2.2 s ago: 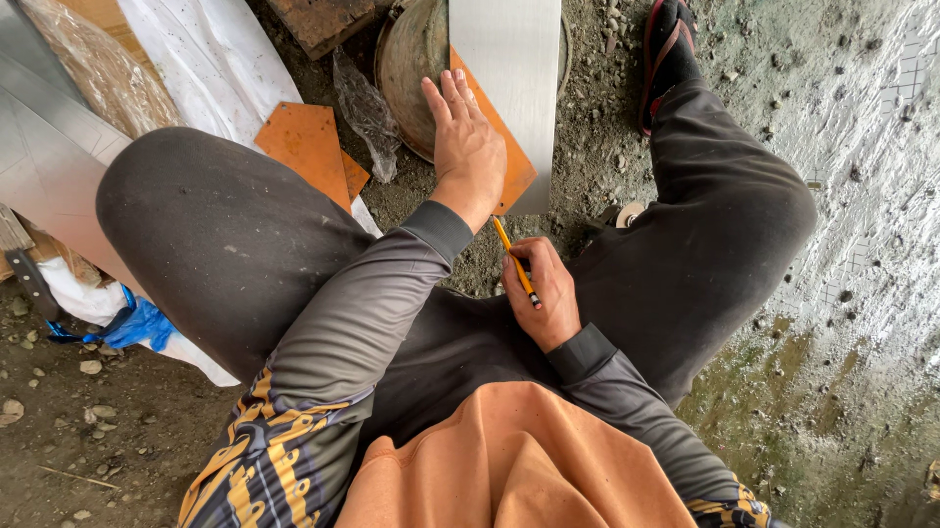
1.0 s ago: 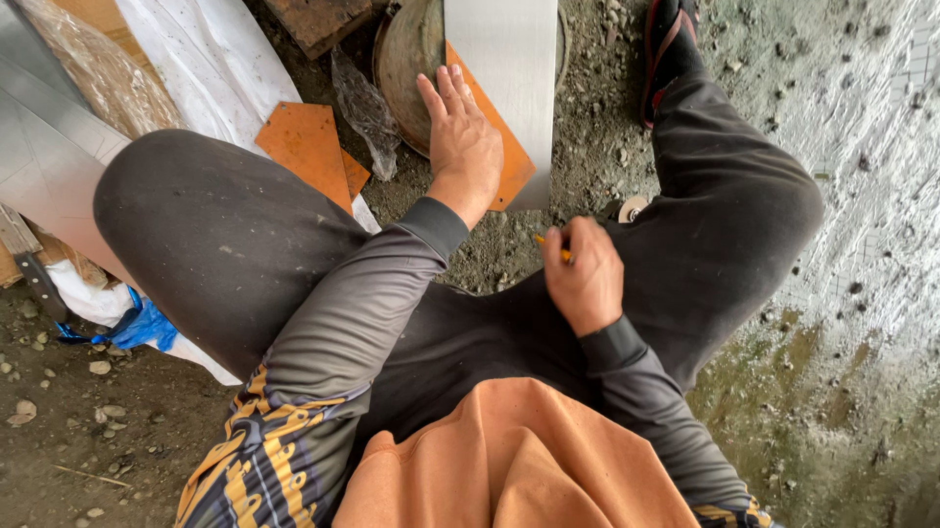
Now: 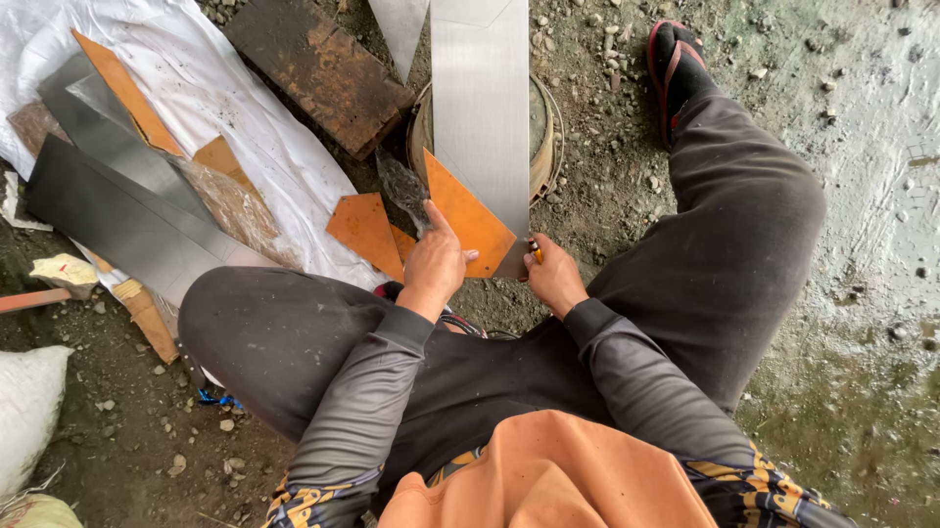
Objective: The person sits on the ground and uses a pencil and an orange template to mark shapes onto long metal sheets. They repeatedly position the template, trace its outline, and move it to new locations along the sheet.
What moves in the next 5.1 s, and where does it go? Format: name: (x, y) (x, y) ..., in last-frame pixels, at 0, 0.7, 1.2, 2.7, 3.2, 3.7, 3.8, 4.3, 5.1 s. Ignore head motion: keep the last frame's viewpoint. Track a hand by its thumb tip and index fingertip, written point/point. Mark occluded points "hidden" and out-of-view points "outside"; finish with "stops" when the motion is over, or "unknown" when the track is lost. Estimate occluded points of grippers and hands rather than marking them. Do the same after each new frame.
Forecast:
yellow pencil: (536, 252) (522, 263) (552, 262) (514, 235) (513, 236) (512, 235) (510, 237) stops
orange kite-shaped template: (466, 223) (422, 211) (487, 200) (469, 186) stops
long silver metal sheet: (480, 95) (457, 109) (447, 107) stops
left hand: (478, 254)/(422, 199) (418, 225)/(397, 214) (463, 204)/(466, 197) (490, 246)/(455, 182) stops
right hand: (526, 255)/(532, 239) (513, 266)/(516, 254) (530, 213)/(520, 227) (500, 234)/(510, 232) stops

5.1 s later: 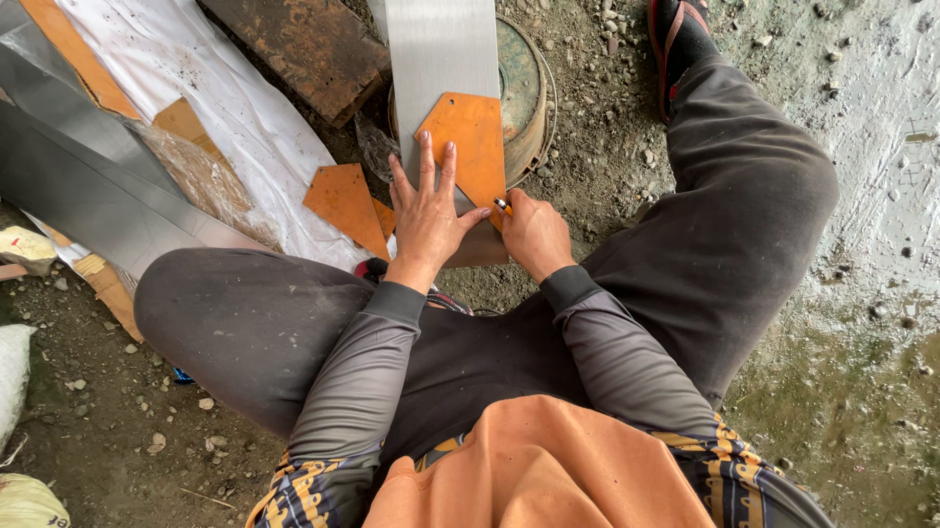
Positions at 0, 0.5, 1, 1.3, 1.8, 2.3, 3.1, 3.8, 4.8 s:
yellow pencil: (505, 208) (505, 209) (505, 209) (506, 208) (513, 203) (523, 197) (518, 203) (444, 80) (411, 66)
right hand: (497, 209)/(510, 204) (496, 209)/(509, 204) (498, 209)/(509, 203) (499, 209)/(512, 204) (499, 204)/(514, 200) (501, 202)/(516, 205) (499, 203)/(514, 209) (433, 86)/(434, 83) (406, 74)/(411, 79)

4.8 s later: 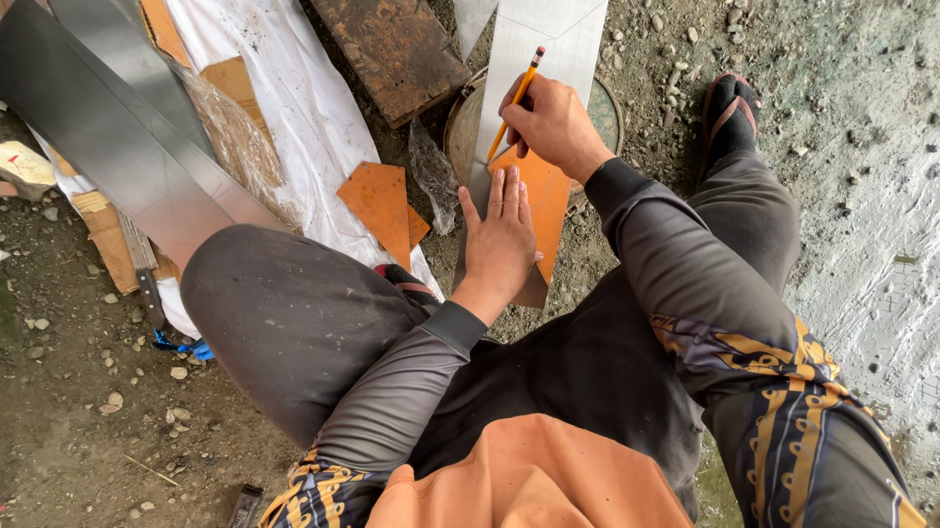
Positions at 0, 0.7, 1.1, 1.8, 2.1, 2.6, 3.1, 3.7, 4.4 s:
yellow pencil: (514, 104) (562, 72) (591, 110) (609, 122) (630, 183) (559, 314) (553, 325) (593, 293) (575, 258)
orange kite-shaped template: (535, 197) (540, 190) (542, 190) (541, 197) (536, 196) (535, 198) (532, 200) (544, 210) (527, 237)
long silver metal sheet: (540, 66) (540, 66) (540, 66) (540, 66) (540, 66) (540, 66) (540, 66) (540, 66) (528, 89)
left hand: (537, 256)/(516, 181) (539, 257)/(516, 180) (541, 257)/(518, 181) (542, 257)/(519, 180) (542, 255)/(518, 180) (543, 254)/(521, 181) (544, 252)/(522, 180) (545, 255)/(524, 180) (474, 234)/(461, 248)
right hand: (508, 110)/(509, 115) (554, 79)/(556, 88) (587, 111)/(584, 110) (602, 123)/(600, 125) (622, 184)/(622, 185) (553, 327)/(553, 312) (548, 335)/(548, 323) (574, 280)/(593, 300) (561, 266)/(569, 274)

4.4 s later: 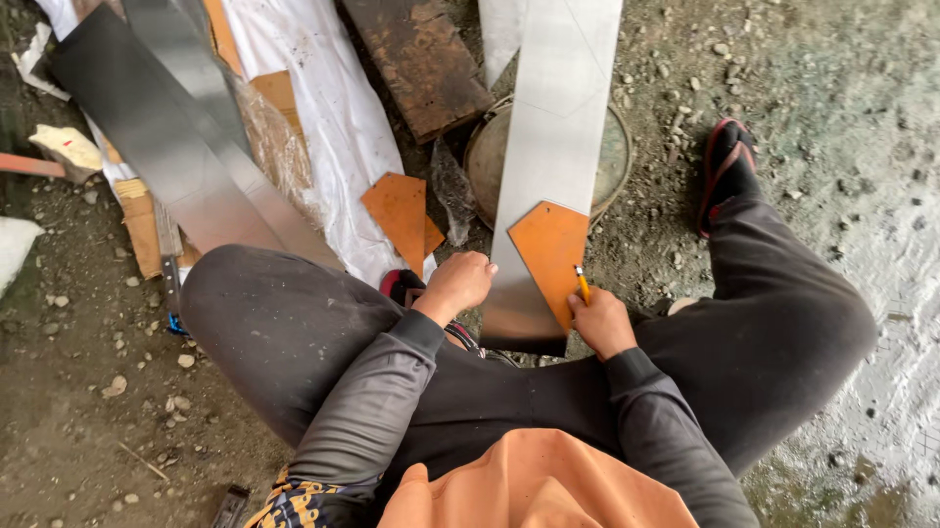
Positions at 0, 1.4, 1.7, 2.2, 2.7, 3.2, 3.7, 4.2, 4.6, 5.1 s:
yellow pencil: (583, 287) (508, 243) (466, 256) (506, 292) (556, 290) (606, 278) (710, 242) (769, 195) (737, 170) (744, 173)
orange kite-shaped template: (552, 255) (428, 209) (365, 280) (154, 374) (326, 413) (313, 387) (313, 387) (313, 387) (313, 387) hidden
orange pentagon template: (398, 213) (286, 172) (341, 196) (166, 358) (329, 410) (313, 387) (313, 387) (313, 387) (313, 387) hidden
scuffed dark orange template: (432, 236) (432, 236) (432, 236) (432, 236) (432, 236) (432, 236) (441, 200) (455, 142) (475, 57) (679, 146)
long silver metal sheet: (557, 132) (536, 114) (536, 114) (536, 114) (536, 114) (536, 114) (536, 114) (536, 114) (536, 114) (595, 130)
left hand: (493, 256)/(478, 268) (309, 179)/(315, 181) (373, 223)/(380, 210) (228, 355)/(185, 330) (338, 406)/(341, 379) (312, 365)/(310, 363) (434, 217)/(431, 192) (380, 189)/(356, 151) outside (610, 182)/(606, 143)
right hand: (571, 293)/(576, 302) (489, 243)/(494, 251) (433, 246)/(432, 253) (464, 269)/(459, 270) (523, 272)/(516, 278) (574, 257)/(565, 263) (676, 222)/(661, 228) (744, 178)/(734, 188) (718, 165)/(716, 147) (722, 180)/(723, 178)

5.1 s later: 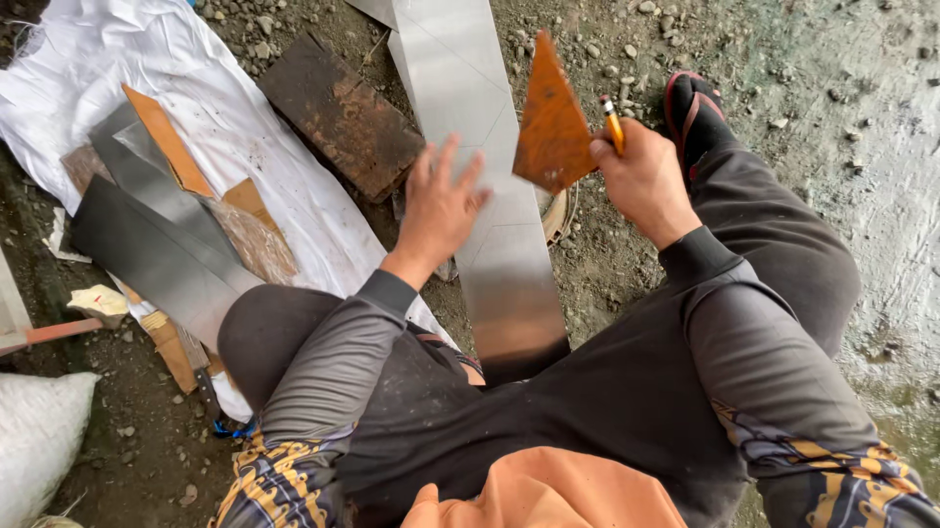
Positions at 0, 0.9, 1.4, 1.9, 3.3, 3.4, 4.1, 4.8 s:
yellow pencil: (614, 129) (563, 177) (546, 183) (547, 180) stops
scuffed dark orange template: (552, 125) (513, 176) stops
left hand: (490, 188)/(479, 152) (449, 200)/(430, 208) (488, 209)/(487, 170) (485, 206)/(486, 170) stops
right hand: (593, 145)/(599, 141) (553, 188)/(558, 190) (540, 198)/(557, 188) (536, 197)/(556, 192) (541, 199)/(552, 194) (541, 198)/(552, 194) (543, 198)/(550, 192) (542, 193)/(556, 184)

